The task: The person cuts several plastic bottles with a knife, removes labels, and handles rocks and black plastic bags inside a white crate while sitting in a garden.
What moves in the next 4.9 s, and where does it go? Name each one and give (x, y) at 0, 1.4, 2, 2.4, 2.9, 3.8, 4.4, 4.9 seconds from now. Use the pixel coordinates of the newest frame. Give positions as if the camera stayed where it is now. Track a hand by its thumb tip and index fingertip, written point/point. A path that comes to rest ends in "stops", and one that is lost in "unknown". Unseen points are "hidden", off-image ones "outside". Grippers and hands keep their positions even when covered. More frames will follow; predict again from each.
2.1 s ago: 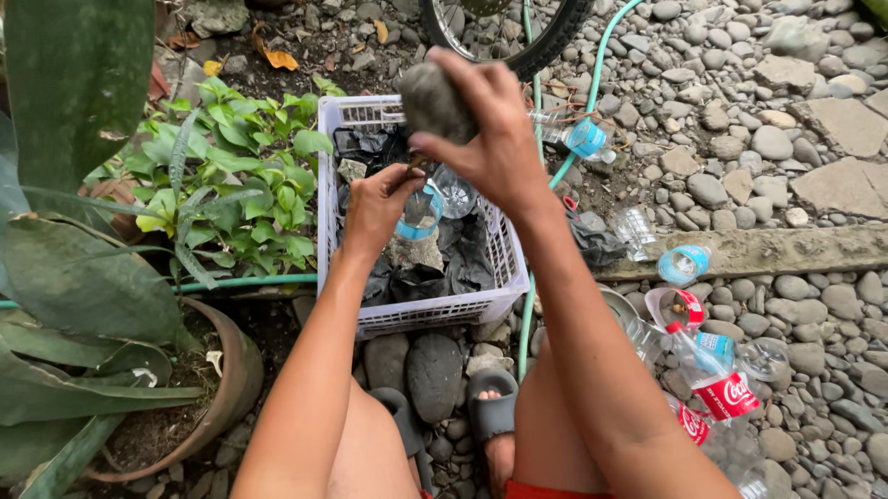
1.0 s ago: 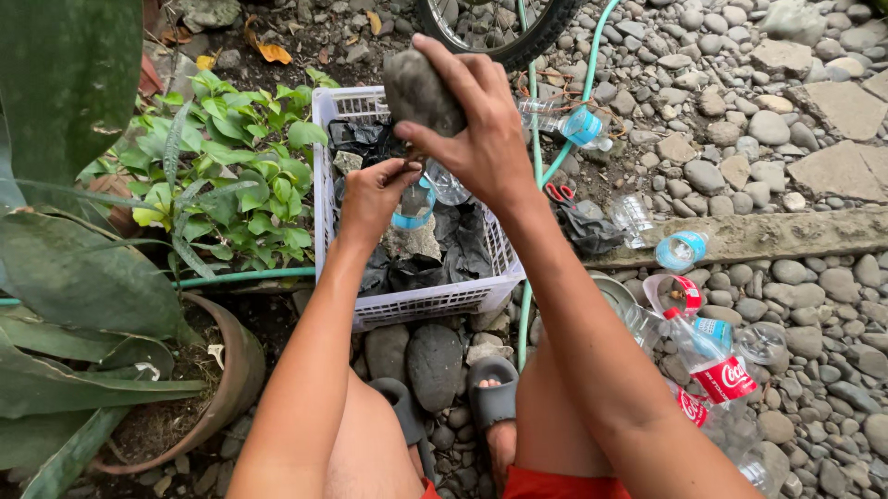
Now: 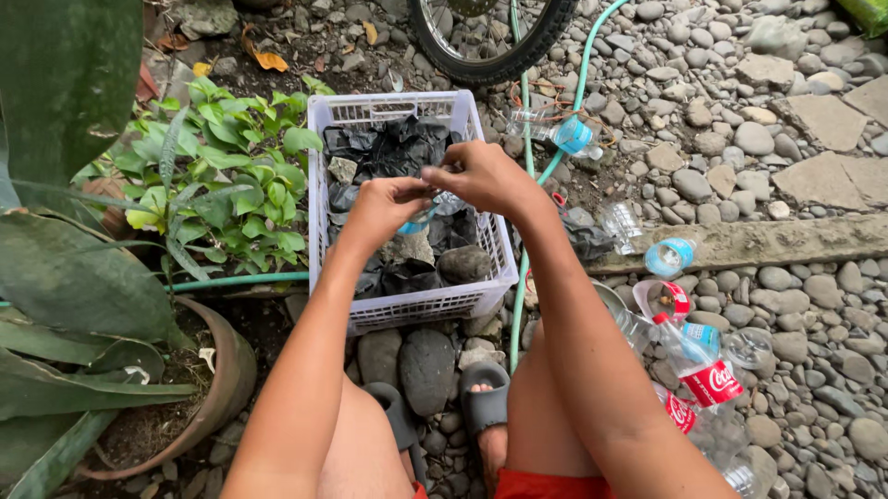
large knife with a wooden handle: (433, 183) (424, 200) (404, 105) (381, 103) (403, 160) (399, 191) (399, 205) (406, 211)
partly cut clear bottle with a blue label: (423, 213) (332, 157) (409, 158) (375, 140) (288, 114) (260, 128) (254, 127) (262, 125)
left hand: (427, 204)/(429, 185) (312, 143)/(302, 140) (430, 201)/(395, 146) (323, 133)/(360, 147) (276, 135)/(305, 136) (253, 150)/(274, 150) (257, 145)/(270, 143) (276, 141)/(269, 147)
right hand: (428, 173)/(455, 182) (444, 205)/(460, 233) (402, 176)/(411, 148) (387, 184)/(389, 152) (427, 190)/(421, 171) (428, 209)/(411, 190) (422, 217)/(421, 215) (421, 231)/(426, 214)

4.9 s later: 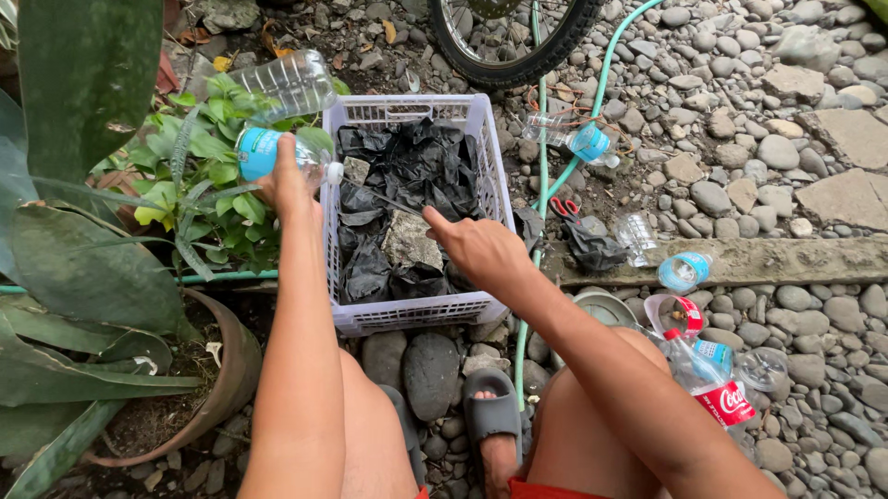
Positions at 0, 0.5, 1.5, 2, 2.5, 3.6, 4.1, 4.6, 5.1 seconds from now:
large knife with a wooden handle: (416, 213) (409, 230) (459, 132) (464, 156) (458, 169) (478, 170) (424, 161) (402, 155) (405, 155)
partly cut clear bottle with a blue label: (275, 122) (277, 109) (406, 162) (401, 215) (410, 210) (388, 198) (393, 195) (402, 201) (402, 191)
left hand: (288, 137)/(281, 143) (278, 132)/(291, 131) (395, 166)/(377, 142) (387, 237)/(365, 175) (412, 207)/(388, 214) (389, 187)/(378, 193) (394, 192)/(381, 195) (392, 185)/(390, 170) (410, 178)/(410, 164)
right hand: (431, 234)/(437, 217) (426, 235)/(408, 235) (435, 184)/(452, 156) (484, 189)/(478, 174) (482, 196)/(469, 175) (518, 151)/(522, 136) (416, 148)/(426, 144) (388, 161)/(399, 142) (403, 155)/(404, 126)

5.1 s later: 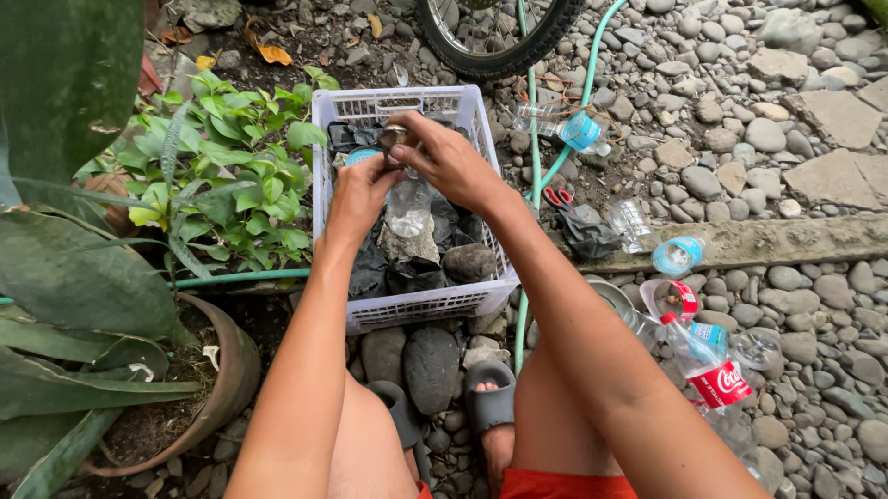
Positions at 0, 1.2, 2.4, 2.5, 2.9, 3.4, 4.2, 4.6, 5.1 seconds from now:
smooth dark gray oval rock: (469, 262) (459, 261) (426, 107) (423, 102) (424, 88) (437, 43) (444, 47) (456, 59) (503, 22)
large knife with a wooden handle: (395, 150) (415, 153) (418, 163) (418, 167) (424, 162) (423, 161) (427, 160) (430, 159) (442, 160)
left hand: (401, 173)/(401, 158) (421, 167)/(418, 163) (427, 173)/(425, 164) (428, 177)/(423, 170) (430, 176)/(425, 172) (427, 172)/(424, 171) (432, 175)/(425, 175) (433, 174)/(426, 172) (436, 173)/(431, 168)
right hand: (393, 149)/(394, 120) (457, 288)/(465, 251) (414, 136)/(420, 61) (414, 125)/(422, 49) (415, 124)/(424, 49) (428, 89)/(446, 19) (432, 88)/(453, 22) (446, 90)/(464, 15) (497, 30)/outside

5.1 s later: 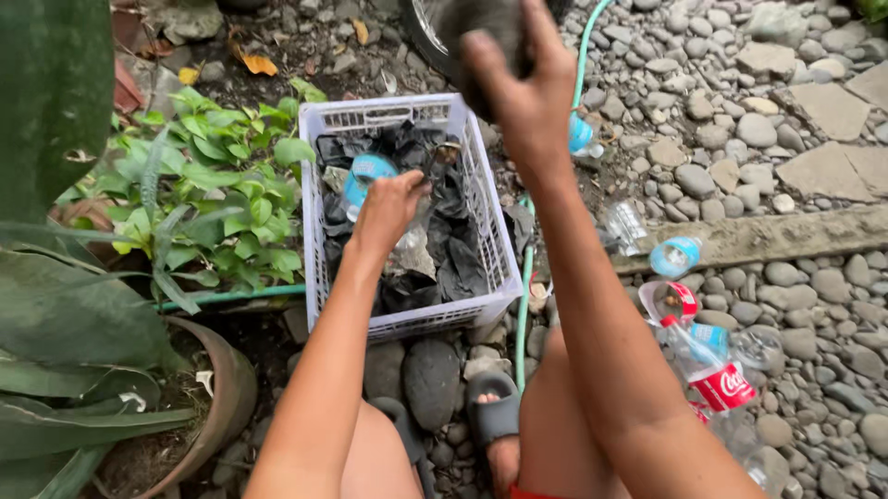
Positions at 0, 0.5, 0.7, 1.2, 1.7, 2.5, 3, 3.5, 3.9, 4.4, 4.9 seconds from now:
smooth dark gray oval rock: (486, 44) (515, 103) (514, 107) (516, 96) (472, 117) (462, 68) (446, 102) (451, 61) (472, 95) (437, 254) (437, 254)
large knife with a wooden handle: (433, 172) (434, 174) (427, 174) (424, 181) (425, 175) (419, 161) (419, 157) (417, 165) (413, 155) (437, 176) (452, 130)
partly cut clear bottle with a blue label: (384, 189) (384, 189) (384, 189) (384, 189) (384, 189) (384, 189) (384, 189) (384, 189) (384, 189) (390, 174) (409, 87)
left hand: (427, 185)/(421, 180) (424, 191)/(415, 186) (419, 191)/(421, 176) (417, 191)/(426, 182) (424, 187)/(425, 184) (422, 175)/(423, 177) (422, 172)/(420, 171) (420, 180)/(416, 177) (413, 170)/(411, 170) (428, 173)/(438, 171) (350, 142)/(332, 112)
right hand: (481, 43)/outside (542, 74)/(486, 98) (543, 73)/(483, 104) (543, 79)/(496, 89) (459, 132)/(482, 74) (436, 103)/(465, 39) (431, 123)/(459, 63) (442, 84)/(475, 37) (460, 117)/(490, 75) (468, 119)/(447, 167) (467, 175)/(457, 142)

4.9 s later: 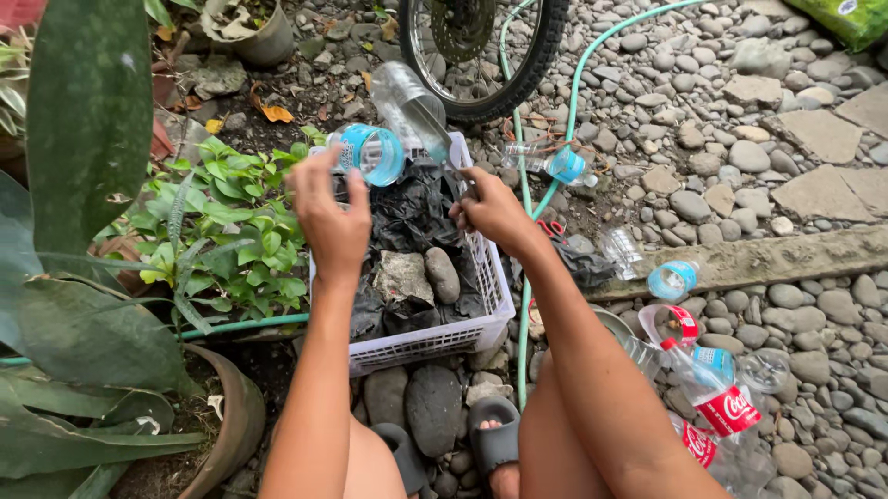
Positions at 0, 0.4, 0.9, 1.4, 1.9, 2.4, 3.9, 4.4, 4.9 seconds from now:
large knife with a wooden handle: (448, 164) (404, 194) (371, 211) (374, 223) (443, 125) (438, 133) (350, 217) stops
partly cut clear bottle with a blue label: (391, 133) (336, 195) (312, 188) (295, 194) (264, 156) (330, 171) (342, 196) stops
left hand: (355, 176)/(339, 151) (262, 162)/(295, 150) (280, 168)/(288, 159) (285, 176)/(275, 154) (357, 192)/(302, 141) (386, 213)/(336, 159) (271, 185)/(315, 174) (264, 182)/(306, 176) (264, 184)/(310, 178)
right hand: (463, 203)/(454, 173) (443, 217)/(424, 191) (402, 226)/(411, 210) (414, 232)/(408, 261) (473, 172)/(469, 199) (473, 167)/(477, 184) (377, 241)/(369, 228) (381, 245)/(368, 225) (372, 246)/(365, 229)

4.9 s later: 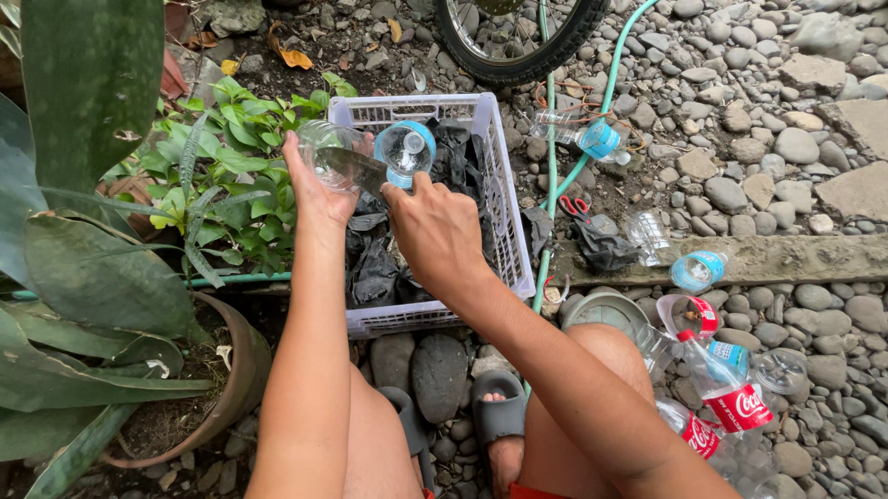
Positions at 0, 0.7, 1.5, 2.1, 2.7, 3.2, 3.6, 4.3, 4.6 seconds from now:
smooth dark gray oval rock: (460, 250) (460, 250) (460, 250) (460, 250) (460, 250) (457, 241) (457, 231) (494, 68) (446, 128)
large knife with a wooden handle: (369, 173) (369, 174) (436, 195) (439, 179) (435, 156) (401, 161) (395, 151) (434, 150) hidden
partly cut clear bottle with a blue label: (369, 152) (372, 155) (432, 213) (453, 219) (449, 207) stops
left hand: (284, 131)/(332, 130) (291, 131)/(341, 133) (381, 179)/(408, 202) (436, 238)/(424, 181) (444, 174)/(443, 171) (413, 165)/(413, 159) (411, 164)/(411, 160) (439, 166)/(434, 163) (448, 168)/(447, 167)
right hand: (396, 207)/(390, 188) (403, 210)/(397, 197) (470, 195)/(447, 188) (448, 181)/(436, 162) (426, 146)/(445, 141) (452, 256)/(476, 250) (452, 248)/(476, 226) (514, 71)/(507, 38) (438, 155)/(441, 92)

